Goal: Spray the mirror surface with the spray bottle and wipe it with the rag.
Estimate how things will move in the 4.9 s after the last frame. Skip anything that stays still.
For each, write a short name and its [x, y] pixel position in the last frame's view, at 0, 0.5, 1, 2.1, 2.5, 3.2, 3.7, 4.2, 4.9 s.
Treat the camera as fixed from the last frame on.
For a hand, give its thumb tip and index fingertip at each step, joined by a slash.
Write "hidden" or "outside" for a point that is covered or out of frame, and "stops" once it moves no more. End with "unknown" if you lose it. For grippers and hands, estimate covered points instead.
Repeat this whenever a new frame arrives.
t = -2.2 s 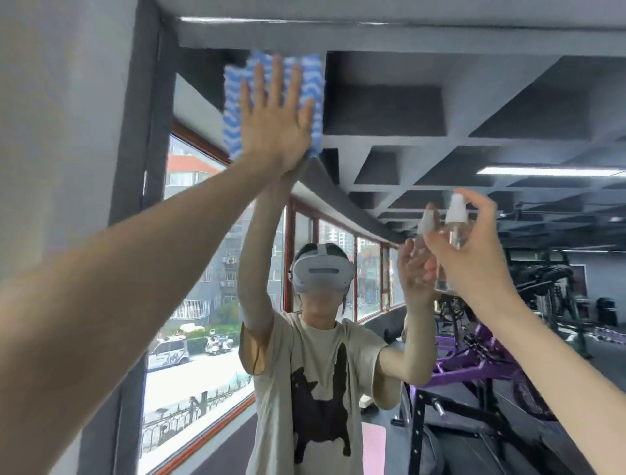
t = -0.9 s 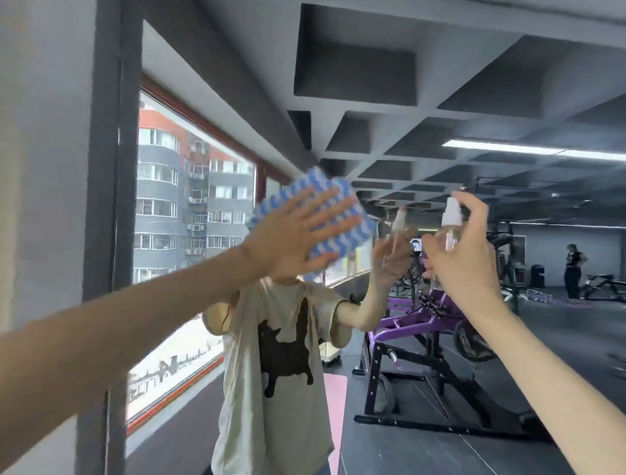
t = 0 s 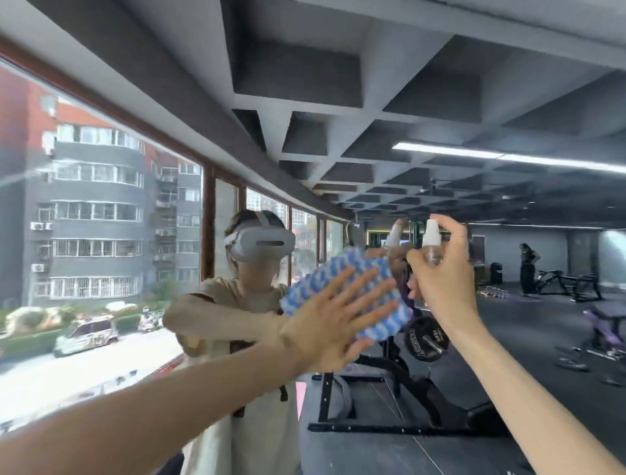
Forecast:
blue and white wavy-striped rag: [347, 299] [430, 214] [464, 118] outside outside outside outside outside outside
small clear spray bottle: [430, 261] [561, 275] outside outside outside outside outside outside outside
left hand: [379, 338]/[398, 294] [458, 241]/[467, 203] [508, 122]/[496, 79] outside outside outside outside outside outside
right hand: [410, 250]/[427, 216] [538, 270]/[563, 226] [624, 260]/outside outside outside outside outside outside outside

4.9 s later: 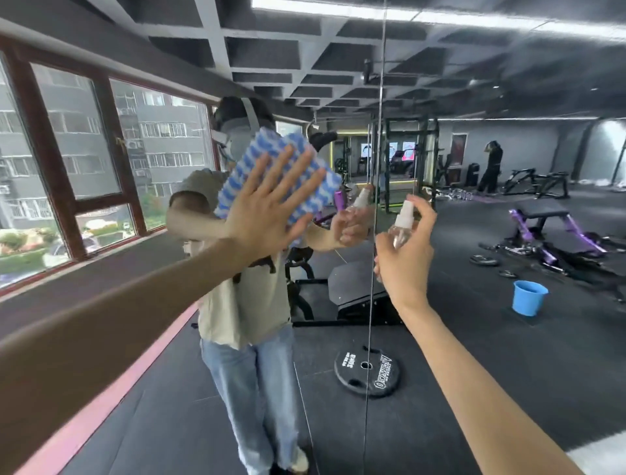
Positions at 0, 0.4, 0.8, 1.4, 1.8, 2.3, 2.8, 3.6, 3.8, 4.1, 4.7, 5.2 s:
blue and white wavy-striped rag: [278, 184] [328, 330] [321, 244] [369, 162] [434, 203] [442, 206] [566, 45] [389, 259] [349, 324] [288, 386] outside outside
small clear spray bottle: [398, 238] [398, 302] [419, 306] [482, 280] [499, 179] [477, 152] [515, 65] [401, 220] [326, 316] [231, 392] outside outside
left hand: [315, 211]/[324, 167] [344, 358]/[366, 329] [347, 264]/[358, 228] [402, 182]/[402, 134] [470, 174]/[476, 162] [491, 140]/[471, 142] [533, 41]/[518, 66] [410, 219]/[390, 222] [342, 319]/[317, 310] [247, 396]/[224, 382] outside outside
right hand: [386, 237]/[403, 198] [387, 298]/[398, 268] [408, 305]/[420, 272] [466, 278]/[483, 242] [496, 173]/[516, 150] [450, 179]/[481, 146] [577, 27]/outside [379, 275]/[374, 246] [351, 330]/[326, 322] [296, 388]/[263, 391] outside outside

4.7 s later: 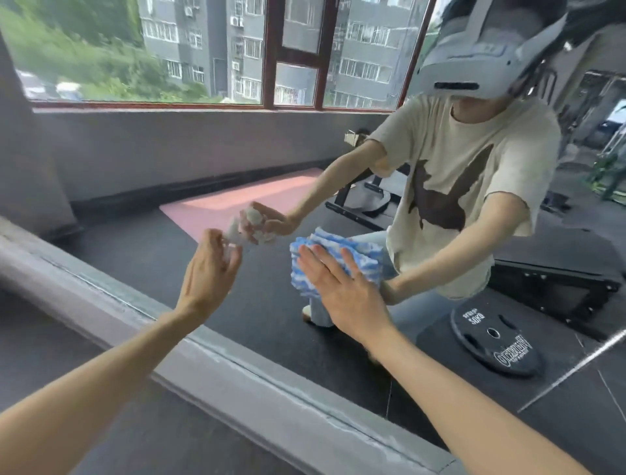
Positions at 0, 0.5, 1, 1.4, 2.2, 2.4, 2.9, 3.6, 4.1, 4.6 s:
blue and white wavy-striped rag: [335, 264] [255, 342] [201, 273] [205, 199] [156, 184] [163, 281] [89, 185] [20, 141] [62, 232] [38, 163]
small clear spray bottle: [225, 251] [170, 333] [109, 277] [89, 222] [84, 240] [76, 256] [27, 254] [3, 217] outside outside
left hand: [237, 245]/[224, 246] [182, 323]/[170, 324] [113, 268]/[106, 265] [88, 210]/[93, 199] [90, 235]/[84, 228] [84, 255]/[78, 245] [34, 246]/[27, 242] [4, 206]/[2, 207] outside outside
right hand: [327, 282]/[302, 252] [261, 358]/[243, 339] [209, 286]/[183, 262] [213, 205]/[186, 177] [151, 187]/[123, 161] [176, 291]/[141, 276] [83, 195]/[67, 172] [9, 154]/outside [75, 255]/[73, 246] [38, 186]/[18, 165]

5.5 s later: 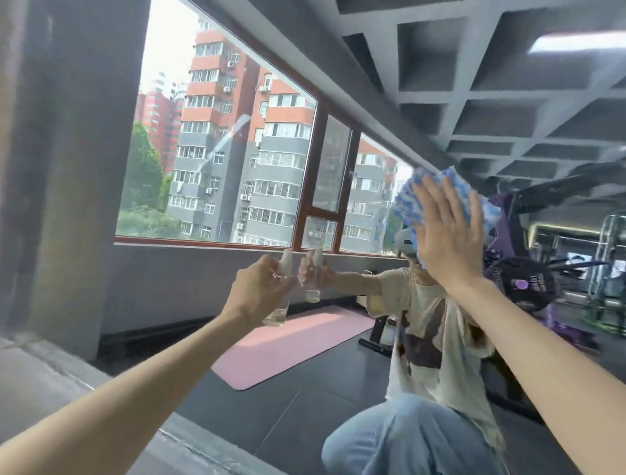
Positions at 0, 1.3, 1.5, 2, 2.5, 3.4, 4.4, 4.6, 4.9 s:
blue and white wavy-striped rag: [446, 214] outside outside outside outside outside outside outside outside
small clear spray bottle: [280, 288] [549, 180] [583, 179] outside outside outside outside outside outside
left hand: [295, 273]/[284, 269] [580, 161]/[556, 155] [616, 154]/[586, 155] outside outside outside outside outside outside
right hand: [420, 222]/[422, 179] outside [604, 77]/[607, 22] outside outside outside outside outside outside

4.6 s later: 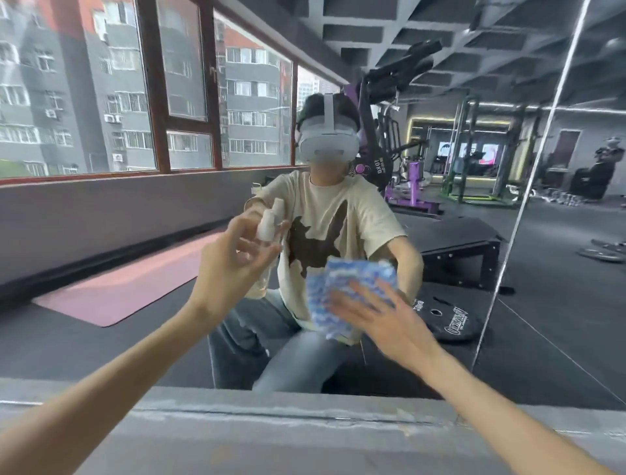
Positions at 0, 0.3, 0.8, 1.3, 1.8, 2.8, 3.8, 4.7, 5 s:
blue and white wavy-striped rag: [350, 296] [357, 381] [349, 356] [474, 332] [478, 350] [417, 121] outside outside outside
small clear spray bottle: [261, 254] [298, 273] [316, 295] [363, 285] [369, 287] [378, 162] outside outside outside
left hand: [278, 243]/[269, 229] [316, 265]/[303, 253] [334, 287]/[323, 277] [384, 277]/[369, 267] [393, 283]/[379, 269] [402, 140]/[404, 136] outside outside outside
right hand: [369, 308]/[334, 294] [381, 391]/[344, 382] [372, 374]/[335, 367] [452, 339]/[487, 322] [458, 353]/[495, 339] [404, 161]/[393, 126] outside outside outside

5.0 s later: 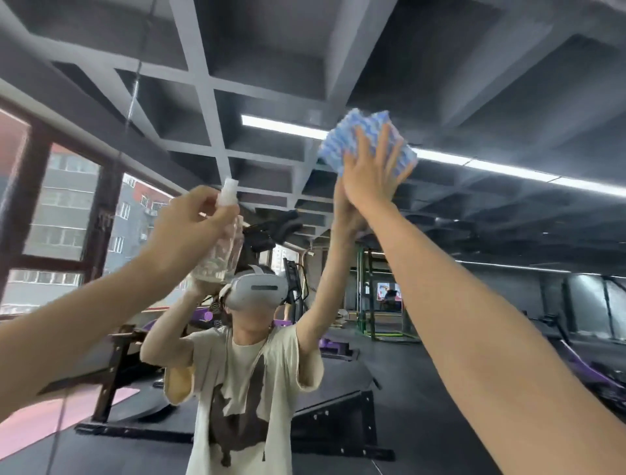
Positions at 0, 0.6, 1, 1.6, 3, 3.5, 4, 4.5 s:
blue and white wavy-striped rag: [368, 149] [263, 232] [303, 202] [253, 68] outside outside outside [550, 23]
small clear spray bottle: [219, 231] [149, 267] [152, 285] [211, 106] outside outside outside outside
left hand: [235, 198]/[235, 203] [173, 241]/[174, 251] [176, 249]/[178, 258] [234, 75]/[231, 92] outside outside outside [569, 29]/[561, 10]
right hand: [348, 149]/[356, 125] [267, 253]/[242, 211] [289, 220]/[289, 179] [242, 76]/[242, 40] outside outside outside outside

